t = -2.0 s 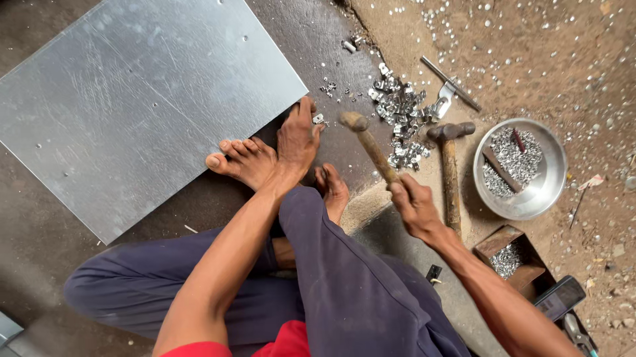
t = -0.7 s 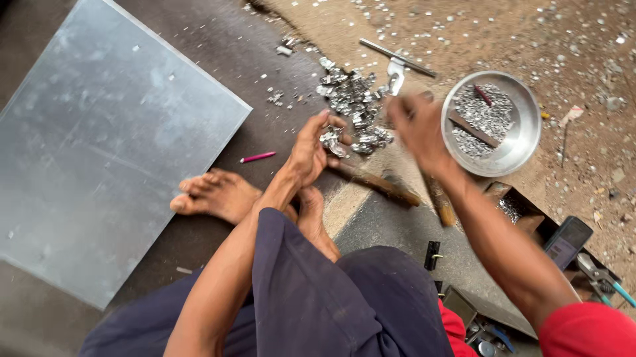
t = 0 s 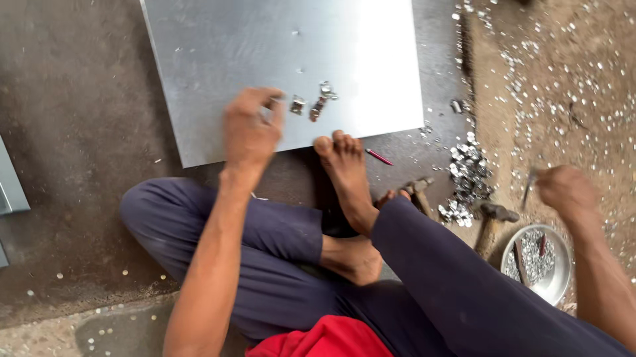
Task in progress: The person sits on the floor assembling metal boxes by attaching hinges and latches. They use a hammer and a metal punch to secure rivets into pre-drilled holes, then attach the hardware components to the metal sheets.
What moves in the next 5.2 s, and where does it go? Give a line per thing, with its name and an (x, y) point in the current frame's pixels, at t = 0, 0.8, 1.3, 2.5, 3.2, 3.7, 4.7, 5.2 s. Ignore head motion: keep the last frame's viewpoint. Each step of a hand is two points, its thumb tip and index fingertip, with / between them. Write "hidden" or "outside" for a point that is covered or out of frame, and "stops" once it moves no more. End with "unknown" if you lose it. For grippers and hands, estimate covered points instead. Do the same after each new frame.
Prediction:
steel sliding latch bolt with hasp: (532, 184) (390, 98) (371, 117) (338, 102) (303, 124) stops
pink marker pen: (379, 157) (379, 157) (379, 157) (379, 157) (379, 157) (376, 153) (371, 143) (325, 142)
small steel bolt guide bracket: (273, 102) (312, 107) (341, 122) (353, 82) (299, 106) (299, 108) (298, 87) (299, 88)
small steel bolt guide bracket: (326, 91) (326, 91) (326, 91) (318, 101) (304, 139) stops
small steel latch staple plate: (297, 105) (297, 105) (297, 105) hidden (328, 125) stops
left hand: (283, 106)/(282, 91) (307, 107)/(305, 95) (327, 122)/(338, 104) (331, 138)/(332, 127) (296, 149)/(295, 137) (295, 123)/(284, 111) (307, 138)/(296, 74) (311, 135)/(297, 74)
right hand: (527, 160)/(529, 179) (388, 125)/(377, 127) (386, 138)/(373, 143) (354, 123)/(342, 114) (326, 137)/(318, 118) (336, 138)/(317, 120) (361, 150)/(363, 136) (326, 146)/(322, 137)

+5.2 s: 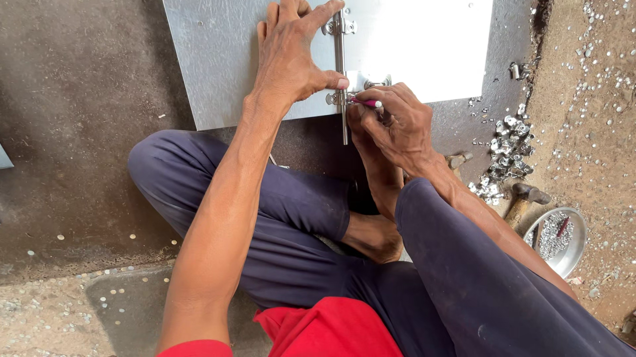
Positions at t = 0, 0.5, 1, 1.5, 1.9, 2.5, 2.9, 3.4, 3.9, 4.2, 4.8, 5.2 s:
pink marker pen: (367, 102) (347, 104) (370, 26) (362, 21) (342, 24) (415, 60) (401, 84) (397, 84) (397, 84) (397, 84) (406, 83) (425, 87)
left hand: (345, 90)/(339, 8) (345, 88)/(340, 6) (344, 91)/(341, 6) (345, 91)/(339, 9) (344, 86)/(338, 7) (343, 90)/(339, 8) (342, 92)/(334, 9) (339, 90)/(333, 9) (339, 91)/(333, 10) (339, 88)/(334, 9) (336, 86)/(326, 7) (360, 97)/(358, 73)
right hand: (367, 107)/(363, 95) (342, 109)/(338, 97) (365, 26)/(364, 18) (360, 26)/(359, 17) (339, 29)/(336, 17) (413, 61)/(408, 57) (398, 87)/(392, 82) (397, 87)/(388, 84) (397, 86)/(388, 83) (396, 87)/(389, 84) (396, 84)/(383, 82) (419, 84)/(418, 74)

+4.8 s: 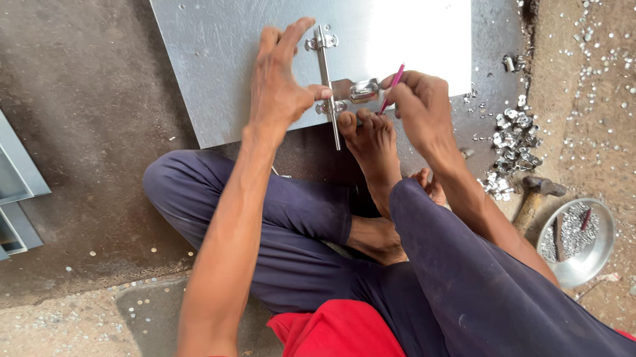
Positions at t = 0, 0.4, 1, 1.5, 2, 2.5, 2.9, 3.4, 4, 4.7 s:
galvanized metal box panel: (313, 42) (313, 42) (313, 42) (313, 42) (313, 42) (313, 42) (313, 42) (320, 53) (340, 63) (359, 52)
steel sliding latch bolt with hasp: (335, 90) (330, 91) (333, 100) (333, 100) (332, 94) (279, 148) (307, 139) (315, 148) stops
pink marker pen: (393, 88) (411, 90) (376, 104) (375, 86) (425, 130) (443, 111) (475, 101) stops
small steel bolt guide bracket: (321, 43) (321, 43) (321, 43) (321, 43) (329, 42) hidden hidden hidden hidden (341, 133)
small steel latch staple plate: (364, 92) (364, 92) (363, 91) (364, 93) (362, 90) (362, 90) (381, 101) hidden hidden hidden
left hand: (330, 97)/(312, 26) (351, 106)/(347, 83) (361, 105)/(359, 86) (356, 102)/(358, 86) (331, 67)/(316, 23) (320, 171)/(331, 144) (335, 164)/(339, 147) (248, 111)/(264, 112) (271, 95)/(271, 86) (277, 73)/(281, 72)
right hand: (384, 90)/(372, 89) (408, 88)/(405, 79) (376, 110)/(373, 98) (374, 92)/(374, 81) (426, 143)/(432, 124) (430, 116)/(433, 113) (376, 107)/(381, 98) (457, 89)/(436, 92) (453, 60)/(452, 67) (466, 43)/(463, 45)

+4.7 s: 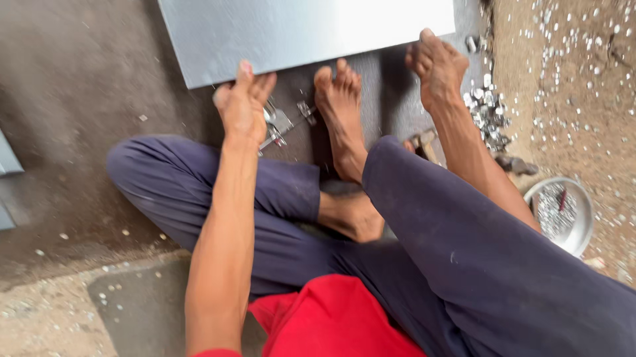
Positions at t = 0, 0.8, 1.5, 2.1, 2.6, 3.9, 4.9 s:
galvanized metal box panel: (308, 25) (294, 27) stops
small wooden-handled hammer: hidden (436, 161) (406, 118) (392, 61) (369, 83) (387, 83) (426, 71)
round-headed metal punch: hidden hidden (298, 41) (294, 38) (305, 48) (322, 42) (341, 15)
left hand: (245, 57)/(251, 60) (313, 174)/(312, 166) (310, 49)/(308, 38) (303, 49)/(304, 38) (308, 54)/(308, 43) (321, 46)/(326, 34) (346, 23)/(347, 12)
right hand: (425, 29)/(425, 33) (332, 91)/(324, 67) (419, 152)/(422, 132) (389, 100)/(384, 78) (390, 114)/(387, 91) (410, 131)/(408, 112) (425, 110)/(420, 103)

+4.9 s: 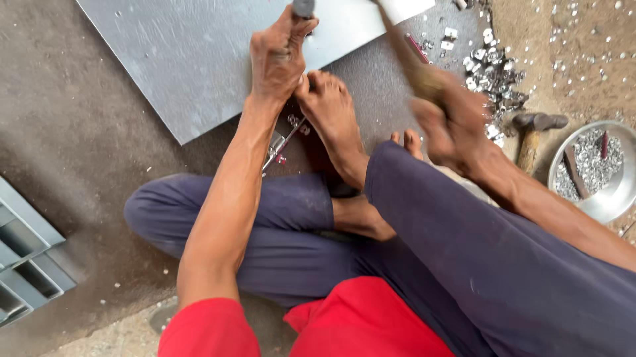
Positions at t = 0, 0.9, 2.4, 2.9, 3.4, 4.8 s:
small wooden-handled hammer: (405, 55) (417, 59) outside outside outside (413, 111)
round-headed metal punch: (304, 12) (309, 13) outside outside outside (291, 173)
left hand: (311, 19)/(309, 6) (310, 33)/(312, 22) (258, 3)/outside (251, 1)/outside outside (295, 186)/(284, 149)
right hand: (415, 93)/(410, 84) (430, 113)/(430, 83) (371, 52)/(380, 68) (385, 62)/(389, 71) (438, 29)/(433, 3) (472, 66)/(476, 53)

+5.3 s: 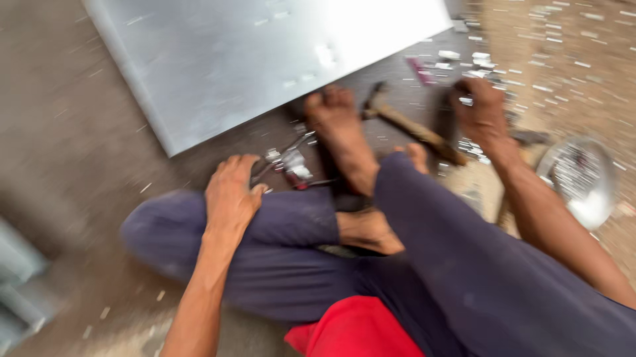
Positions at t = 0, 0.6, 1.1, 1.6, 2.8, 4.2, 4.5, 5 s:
galvanized metal box panel: (258, 50) (258, 50) (258, 50) (258, 50) (258, 50) outside outside (188, 21)
small steel bolt guide bracket: (272, 159) (248, 173) (292, 113) (303, 123) (288, 72) hidden hidden hidden
dark metal anvil block: hidden hidden hidden hidden hidden (288, 51) (263, 27) (270, 49)
left hand: (264, 186)/(255, 158) (250, 182)/(249, 158) (308, 132)/(307, 120) (315, 140)/(310, 127) (300, 104)/(295, 98) (218, 20)/(231, 17) outside/(204, 1) (252, 103)/(254, 107)
right hand: (454, 92)/(457, 87) (459, 90)/(462, 91) (331, 119)/(328, 109) (329, 134)/(326, 128) (301, 95)/(313, 69) (285, 92)/(289, 18) (259, 70)/(277, 12) (340, 51)/(347, 48)

